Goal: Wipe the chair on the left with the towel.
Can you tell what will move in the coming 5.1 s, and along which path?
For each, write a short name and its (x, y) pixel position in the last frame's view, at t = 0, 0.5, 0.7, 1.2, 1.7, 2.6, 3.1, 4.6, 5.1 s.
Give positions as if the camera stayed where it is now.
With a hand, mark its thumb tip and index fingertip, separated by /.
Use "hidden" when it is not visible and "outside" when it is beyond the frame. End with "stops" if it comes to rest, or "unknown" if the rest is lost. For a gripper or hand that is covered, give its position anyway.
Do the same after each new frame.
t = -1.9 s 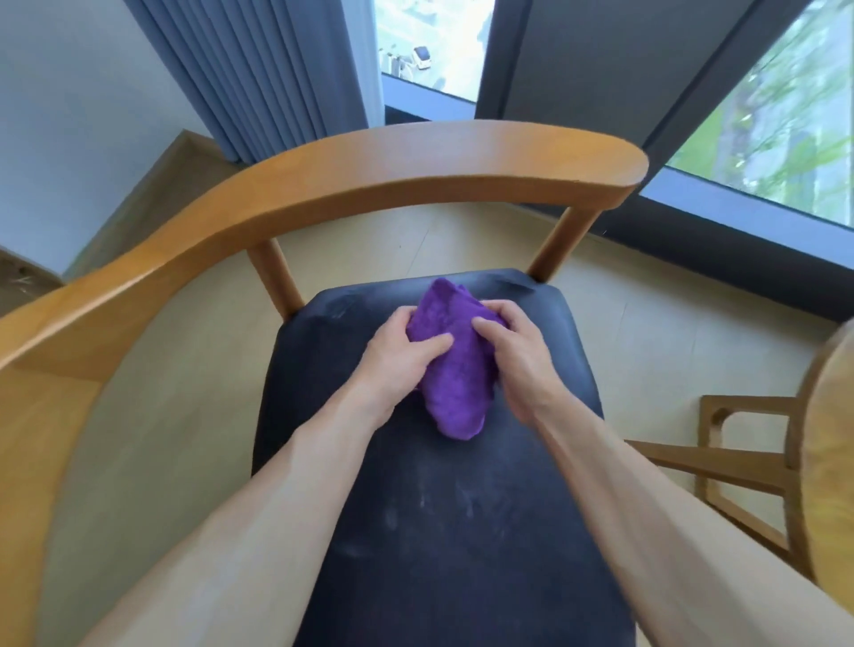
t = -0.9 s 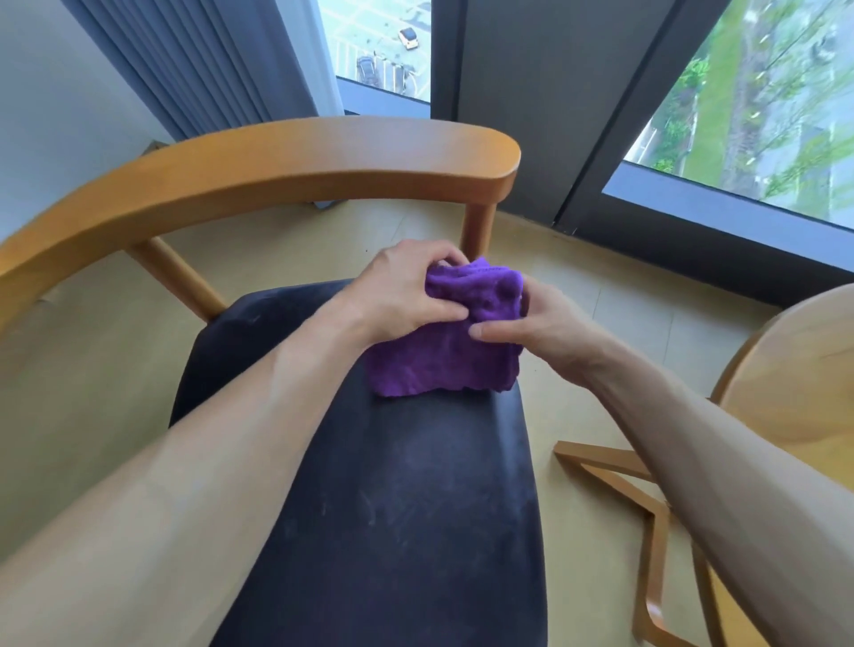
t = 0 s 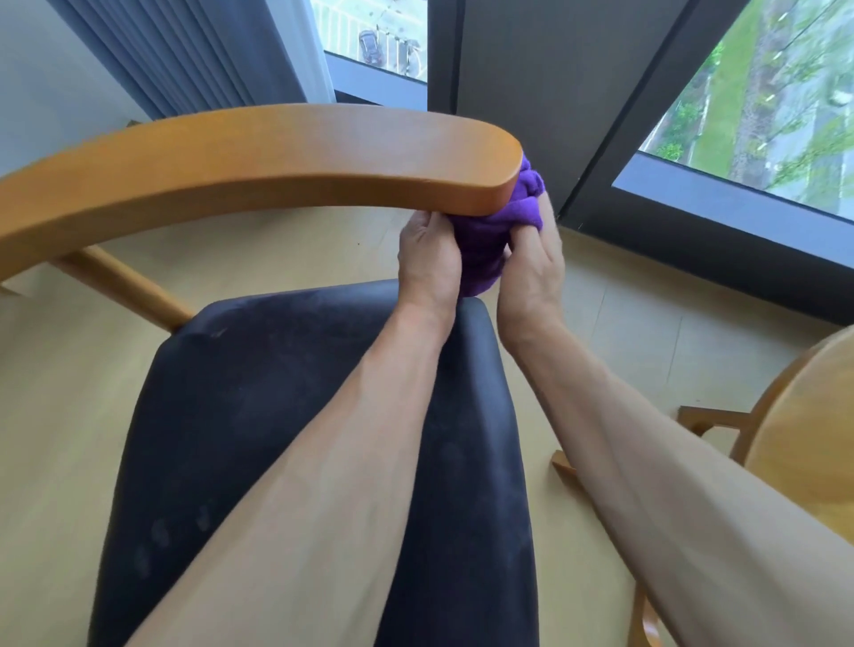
purple towel: (491, 233) (489, 234) (476, 266) (257, 339) (107, 284) (163, 298) (115, 373) outside outside
left hand: (446, 212)/(474, 206) (450, 206)/(474, 193) (450, 230)/(471, 222) (209, 348)/(243, 338) (23, 291)/(4, 265) (120, 293)/(160, 288) (88, 368)/(124, 346) outside outside
right hand: (510, 226)/(501, 174) (517, 204)/(508, 161) (501, 257)/(490, 230) (255, 382)/(247, 323) (149, 271)/(126, 228) (177, 324)/(156, 285) (127, 410)/(89, 364) outside outside

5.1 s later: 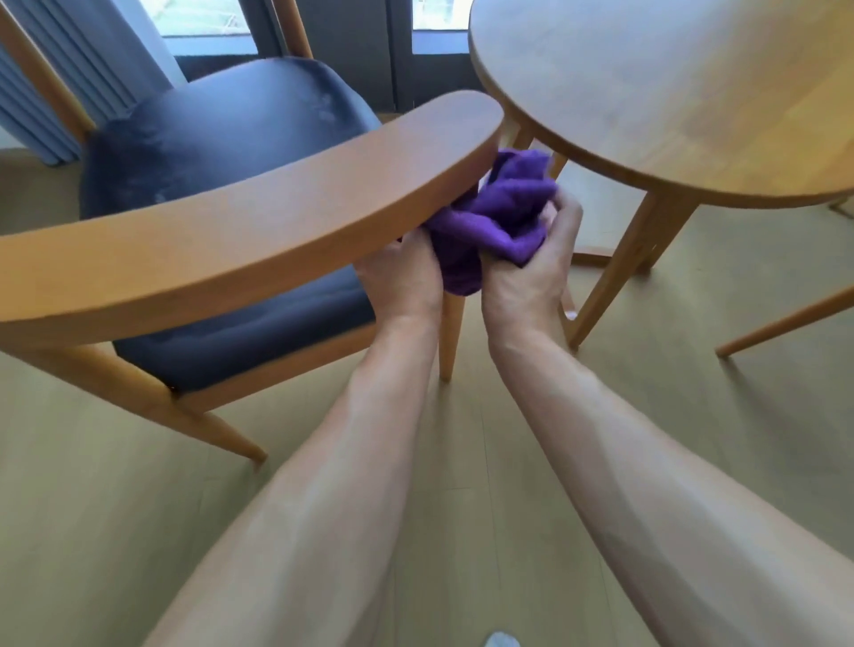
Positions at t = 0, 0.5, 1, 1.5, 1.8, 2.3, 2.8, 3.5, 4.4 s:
purple towel: (488, 220) (460, 257) (456, 263) (249, 349) (10, 438) (122, 378) (92, 381) outside (427, 169)
left hand: (406, 209)/(413, 196) (412, 215)/(432, 220) (428, 230)/(444, 243) (204, 335)/(235, 336) outside (75, 382)/(91, 347) (61, 360)/(105, 335) outside (415, 93)/(403, 125)
right hand: (480, 216)/(530, 184) (473, 267)/(458, 232) (472, 276)/(460, 247) (269, 352)/(245, 319) (82, 412)/(68, 394) unknown

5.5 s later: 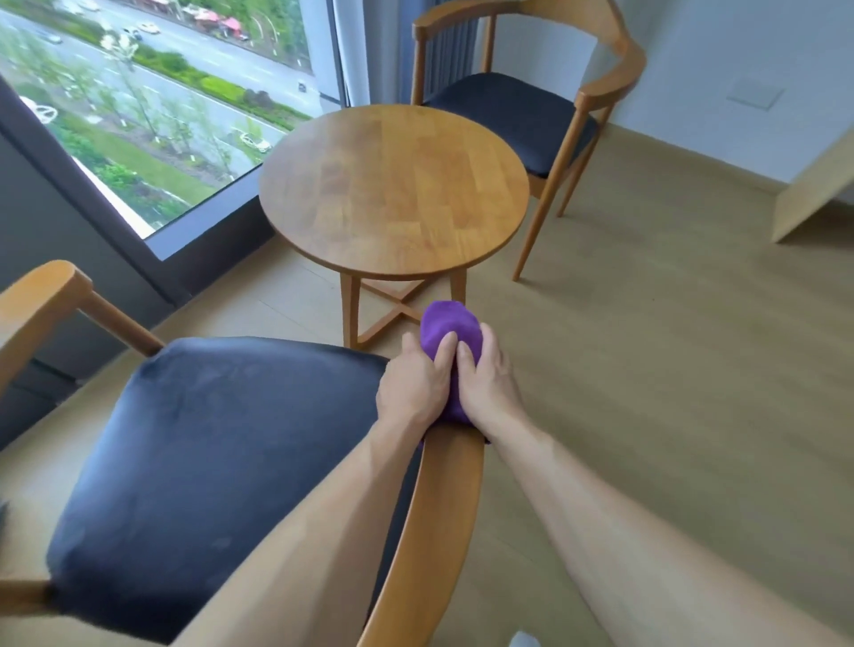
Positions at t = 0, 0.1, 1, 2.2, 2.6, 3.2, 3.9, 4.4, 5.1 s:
purple towel: (451, 344) (453, 374) (453, 475) outside outside outside outside outside outside
left hand: (451, 333)/(427, 354) (455, 367)/(431, 387) (452, 475)/(419, 476) outside outside outside outside outside outside
right hand: (465, 340)/(483, 322) (468, 377)/(492, 352) (465, 492)/(497, 465) outside outside outside outside outside outside

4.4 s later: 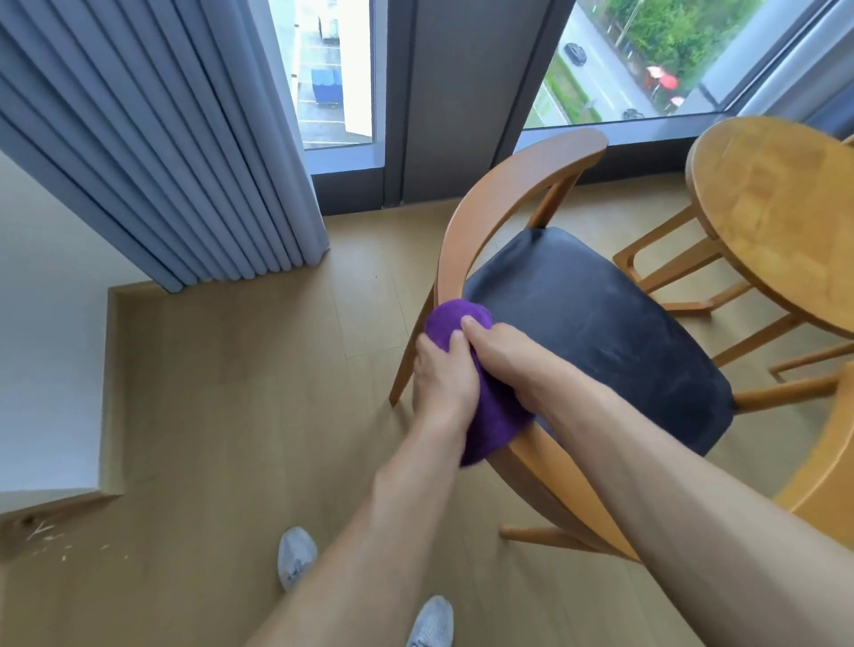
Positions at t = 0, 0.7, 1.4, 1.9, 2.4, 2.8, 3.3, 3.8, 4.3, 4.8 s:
purple towel: (480, 379) (459, 282) (537, 177) (483, 217) (539, 178) (585, 157) (533, 177) (492, 211) (572, 165) (528, 183)
left hand: (455, 329)/(439, 337) (454, 253)/(439, 240) (543, 150)/(527, 152) (484, 195)/(475, 178) (556, 144)/(539, 154) (614, 120)/(583, 137) (546, 143)/(547, 137) (500, 177)/(497, 174) (603, 125)/(584, 140) (538, 151)/(528, 153)
right hand: (466, 314)/(468, 337) (471, 248)/(476, 269) (559, 159)/(559, 191) (500, 208)/(505, 231) (569, 153)/(565, 192) (624, 133)/(608, 176) (558, 156)/(556, 191) (513, 186)/(510, 217) (614, 136)/(597, 180) (549, 159)/(544, 195)

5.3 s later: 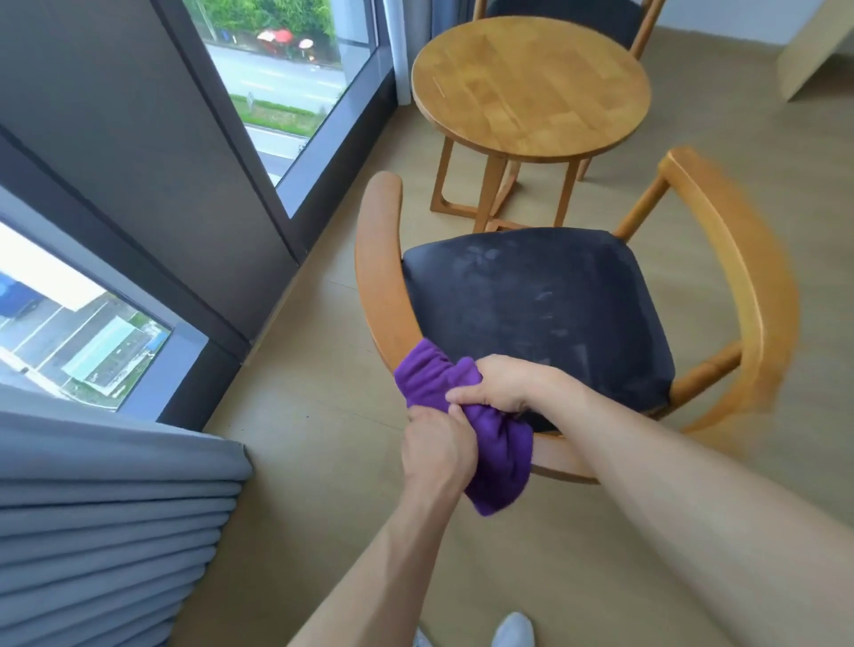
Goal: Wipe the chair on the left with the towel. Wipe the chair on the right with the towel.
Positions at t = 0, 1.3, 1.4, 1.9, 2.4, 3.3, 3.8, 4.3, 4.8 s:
purple towel: (470, 422) (552, 469) (556, 466) (668, 457) (711, 431) (764, 273) (728, 211) (697, 168) (706, 78)
left hand: (444, 406)/(423, 418) (598, 431)/(553, 437) (600, 419)/(552, 434) (744, 402)/(700, 423) (759, 373)/(718, 393) (752, 249)/(749, 256) (716, 181)/(705, 207) (684, 146)/(677, 168) (697, 57)/(685, 68)
right hand: (443, 395)/(477, 403) (582, 500)/(579, 518) (574, 475)/(576, 463) (760, 451)/(718, 450) (784, 396)/(737, 405) (767, 246)/(770, 253) (730, 184)/(733, 197) (691, 150)/(694, 160) (699, 63)/(694, 72)

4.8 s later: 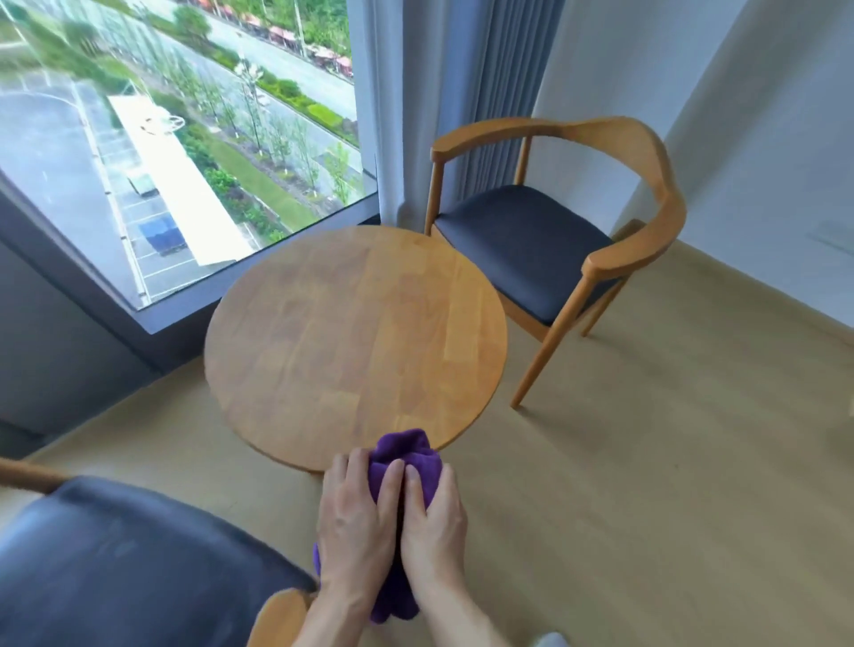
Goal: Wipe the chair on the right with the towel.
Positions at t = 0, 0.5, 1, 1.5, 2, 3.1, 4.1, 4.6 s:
purple towel: (402, 500) (586, 274) (552, 195) (508, 230) (480, 223) (486, 206) (519, 194) (513, 202)
left hand: (393, 466)/(386, 466) (573, 262)/(570, 256) (542, 187)/(537, 184) (533, 219)/(507, 216) (501, 214)/(481, 214) (511, 201)/(495, 198) (542, 192)/(530, 192) (525, 203)/(514, 197)
right hand: (411, 468)/(414, 472) (583, 247)/(586, 251) (553, 180)/(557, 185) (539, 217)/(532, 211) (541, 221)/(536, 216) (537, 234)/(538, 223) (567, 187)/(561, 186) (547, 184)/(537, 189)

